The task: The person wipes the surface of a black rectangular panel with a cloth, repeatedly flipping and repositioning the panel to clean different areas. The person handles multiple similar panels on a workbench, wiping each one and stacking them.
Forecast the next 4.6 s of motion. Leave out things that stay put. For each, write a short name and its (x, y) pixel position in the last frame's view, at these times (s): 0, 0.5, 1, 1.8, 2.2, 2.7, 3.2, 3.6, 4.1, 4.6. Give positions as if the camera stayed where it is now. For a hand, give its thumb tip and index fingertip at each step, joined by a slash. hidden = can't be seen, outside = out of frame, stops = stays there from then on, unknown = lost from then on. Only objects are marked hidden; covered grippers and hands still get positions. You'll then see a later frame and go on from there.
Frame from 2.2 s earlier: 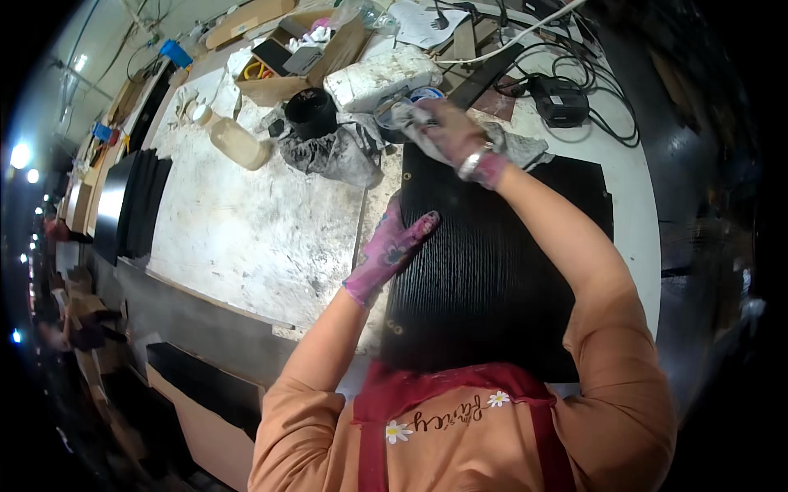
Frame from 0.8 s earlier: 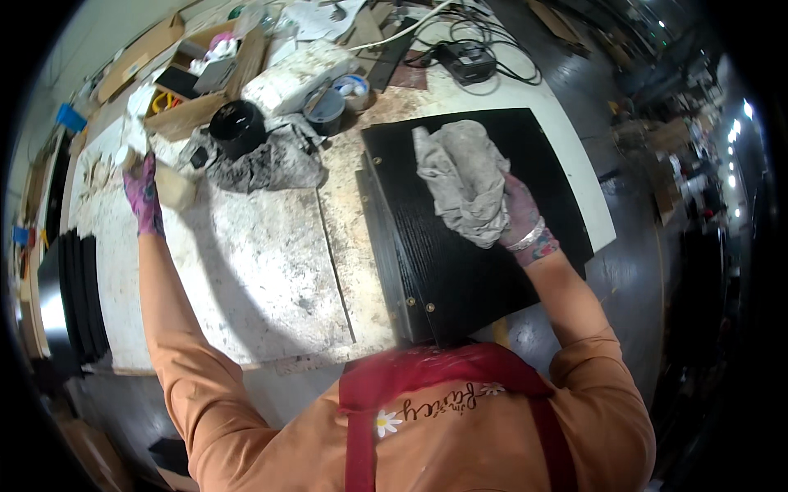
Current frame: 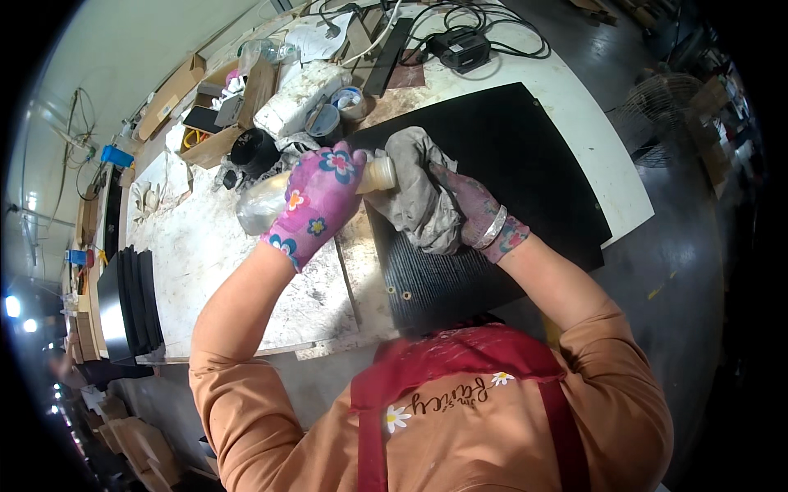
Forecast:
grey wiping cloth: (419, 191) (441, 187) (383, 206) (506, 131) (366, 166) (355, 135) (353, 148) (347, 123) (358, 99) (368, 188)
clear plastic bottle with white cap: (308, 193) (315, 197) (296, 184) (211, 192) stops
left hand: (352, 190)/(358, 160) (367, 204)/(380, 168) (313, 186)/(291, 160) (273, 205)/(233, 196) (499, 285)/(493, 235) (497, 278)/(496, 233) (482, 271)/(496, 234) (488, 275)/(497, 235) (489, 273)/(487, 229) (513, 290)/(522, 259)
right hand: (433, 163)/(412, 167) (454, 158)/(427, 163) (374, 210)/(355, 183) (524, 104)/(515, 90) (369, 194)/(349, 185) (343, 138)/(346, 131) (344, 140)/(336, 134) (344, 124)/(338, 113) (343, 107)/(336, 90) (375, 219)/(351, 212)

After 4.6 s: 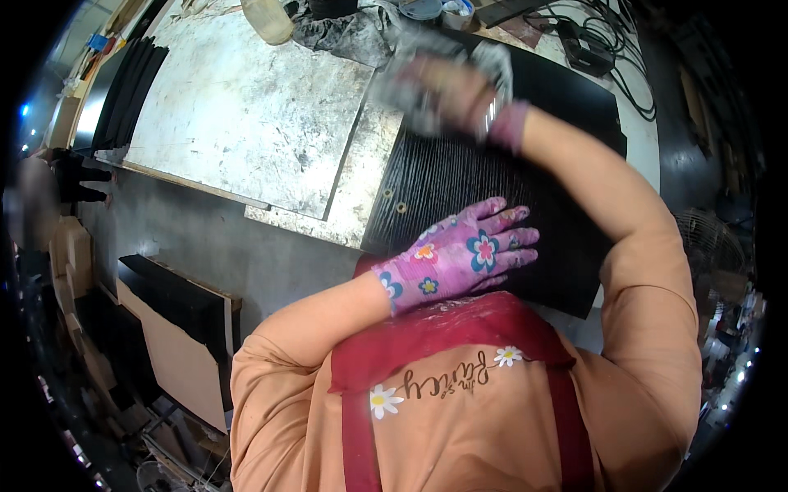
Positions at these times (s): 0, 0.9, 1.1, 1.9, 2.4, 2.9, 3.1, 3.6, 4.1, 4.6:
grey wiping cloth: (431, 84) (536, 136) (636, 226) (652, 235) (620, 194) (484, 100) (566, 106) (602, 222) (615, 321) (560, 266)
black wood-grain panel: (499, 170) (504, 167) (501, 166) (540, 221) (508, 192) (501, 187) (485, 178) (504, 183) (512, 195) (507, 192)
left hand: (503, 278)/(532, 256) (451, 41)/(438, 35) (453, 34)/(450, 42) (379, 253)/(443, 255) (401, 189)/(427, 142) (406, 132)/(396, 106) (412, 128)/(408, 99) (412, 120)/(407, 94) (405, 131)/(400, 89) (376, 234)/(413, 235)
right hand: (417, 117)/(398, 94) (512, 152)/(513, 122) (644, 210)/(648, 214) (645, 260)/(657, 235) (613, 221)/(636, 191) (446, 117)/(443, 87) (547, 91)/(547, 88) (584, 226)/(594, 204) (619, 315)/(631, 305) (560, 290)/(570, 270)

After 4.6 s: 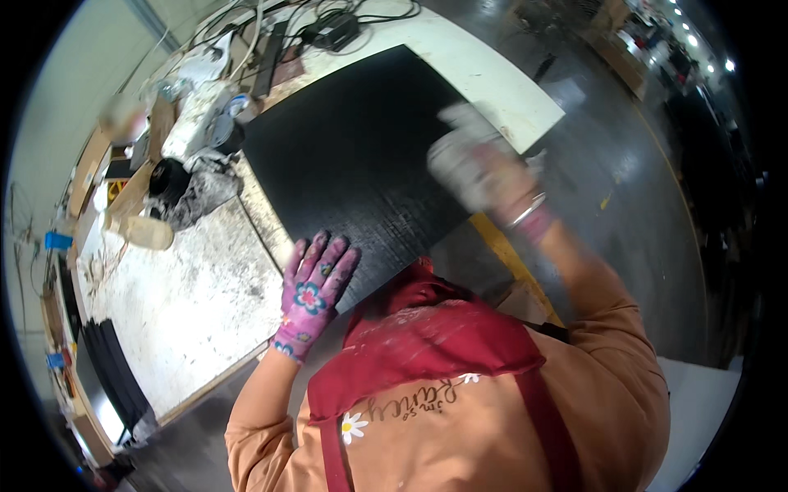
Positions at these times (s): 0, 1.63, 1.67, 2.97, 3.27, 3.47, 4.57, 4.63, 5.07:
grey wiping cloth: (465, 160) (204, 307) (203, 306) (281, 96) (329, 82) (327, 105) (346, 94) (337, 111) (345, 135)
black wood-grain panel: (369, 166) (162, 371) (163, 371) (143, 288) stops
black wood-grain panel: hidden (347, 145) (347, 145) (347, 145) (347, 145) (347, 145) (384, 172) (387, 171) (400, 167)
left hand: (336, 281)/(352, 255) (186, 463)/(169, 454) (186, 458)/(169, 449) (401, 249)/(408, 204) (401, 245)/(406, 200) (400, 246)/(408, 201) (276, 121)/(277, 113) (274, 119)/(273, 113) (276, 120)/(275, 101)
right hand: (484, 171)/(475, 153) (209, 318)/(180, 321) (212, 319)/(183, 323) (257, 116)/(255, 106) (310, 93)/(306, 87) (322, 115)/(308, 99) (339, 108)/(327, 92) (332, 121)/(313, 102) (337, 151)/(325, 130)

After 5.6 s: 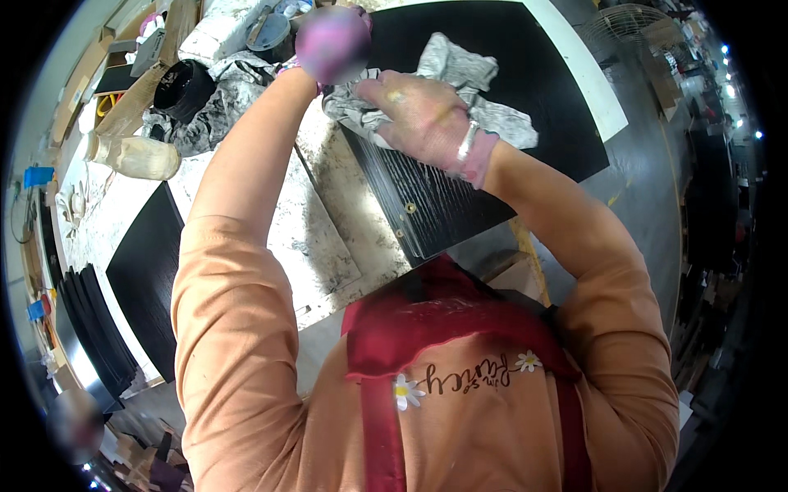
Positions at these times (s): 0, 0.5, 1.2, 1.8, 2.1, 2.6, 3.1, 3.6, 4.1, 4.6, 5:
grey wiping cloth: (412, 98) (404, 134) (596, 181) (559, 169) (601, 157) (571, 109) (533, 43) (530, 46) (551, 32) (619, 40) (597, 96)
black wood-grain panel: (470, 121) (455, 115) (449, 117) (453, 111) (466, 99) (474, 84) (475, 89) (447, 97) (460, 67) outside (498, 105)
left hand: (350, 39)/(352, 25) (350, 32)/(348, 16) (352, 18)/(345, 13) (483, 14)/(469, 3) (487, 13)/outside (490, 13)/(474, 7) (482, 8)/outside (311, 43)/(282, 56) (303, 11)/(270, 13) outside (450, 219)/(487, 186)
right hand: (393, 135)/(377, 113) (403, 167)/(385, 146) (583, 200)/(595, 176) (553, 190)/(553, 167) (606, 155)/(605, 132) (566, 101)/(566, 83) (535, 45)/(536, 32) (531, 44)/(531, 40) (544, 30)/(534, 21) (650, 31)/(626, 6) (607, 106)/(604, 89)

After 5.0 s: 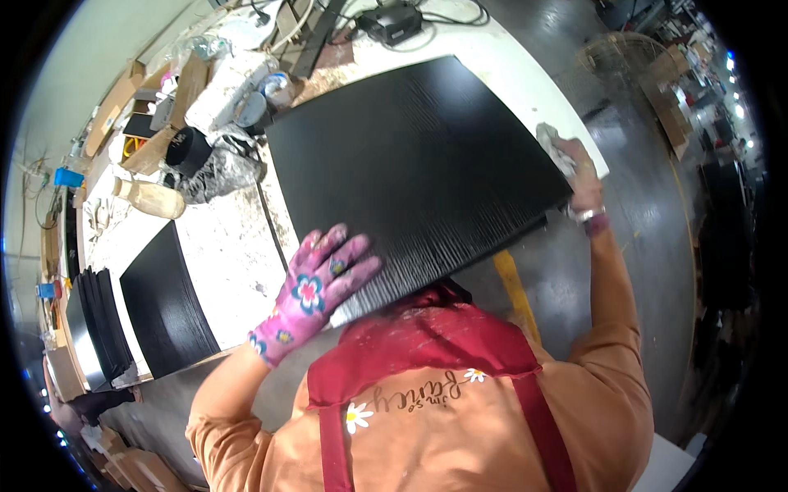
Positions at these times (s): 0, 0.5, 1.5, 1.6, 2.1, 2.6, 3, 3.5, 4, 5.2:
grey wiping cloth: (555, 150) (352, 270) (547, 217) (576, 234) (478, 122) (470, 106) (476, 118) (435, 60) (280, 134) (281, 141)
black wood-grain panel: (412, 178) (410, 165) (403, 175) (408, 174) (394, 184) (395, 181) (399, 181) (399, 187) (408, 182) (408, 182)
left hand: (343, 282)/(375, 256) (376, 147)/(373, 111) (372, 154)/(381, 120) (368, 153)/(378, 118) (381, 75)/(363, 82) (382, 80)/(367, 82) (386, 73)/(374, 77) (381, 88)/(377, 60) (428, 187)/(432, 156) (443, 239)/(451, 206)
right hand: (567, 160)/(563, 141) (379, 296)/(354, 280) (549, 212)/(555, 197) (576, 231)/(586, 212) (476, 125)/(482, 108) (470, 111)/(472, 98) (480, 121)/(480, 107) (412, 56)/(416, 51) (250, 165)/(248, 154) (258, 159)/(258, 149)

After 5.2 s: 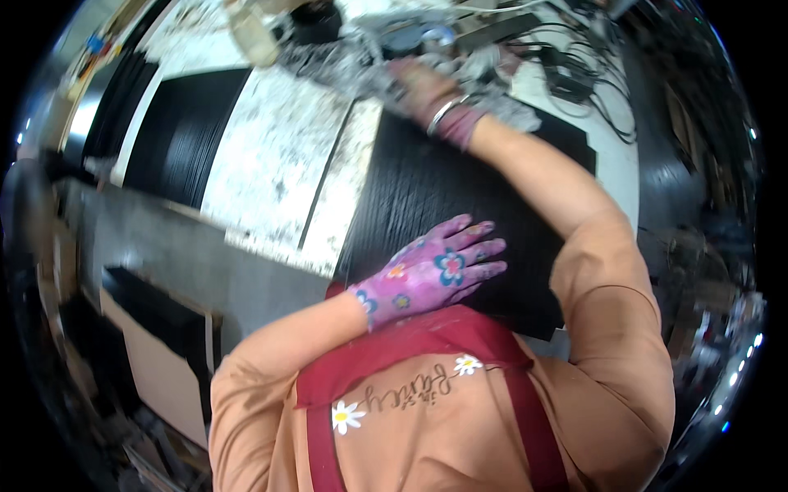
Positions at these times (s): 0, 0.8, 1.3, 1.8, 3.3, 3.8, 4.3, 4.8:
grey wiping cloth: (412, 89) (589, 213) (520, 167) (424, 165) (588, 216) (443, 179) (277, 181) (231, 159)
black wood-grain panel: (468, 209) (465, 192) (462, 199) (441, 211) (463, 176) (295, 169) (212, 152) (208, 139)
left hand: (475, 287)/(504, 267) (392, 150)/(384, 142) (375, 213)/(389, 182) (352, 288)/(336, 263) (372, 173)/(384, 169) (169, 193)/(170, 177) (147, 150)/(139, 150) (151, 132)/(144, 124)
right hand: (381, 85)/(386, 77) (587, 221)/(597, 209) (534, 193)/(529, 142) (415, 183)/(404, 142) (589, 224)/(588, 208) (423, 144)/(422, 124) (253, 145)/(270, 144) (211, 144)/(226, 124)

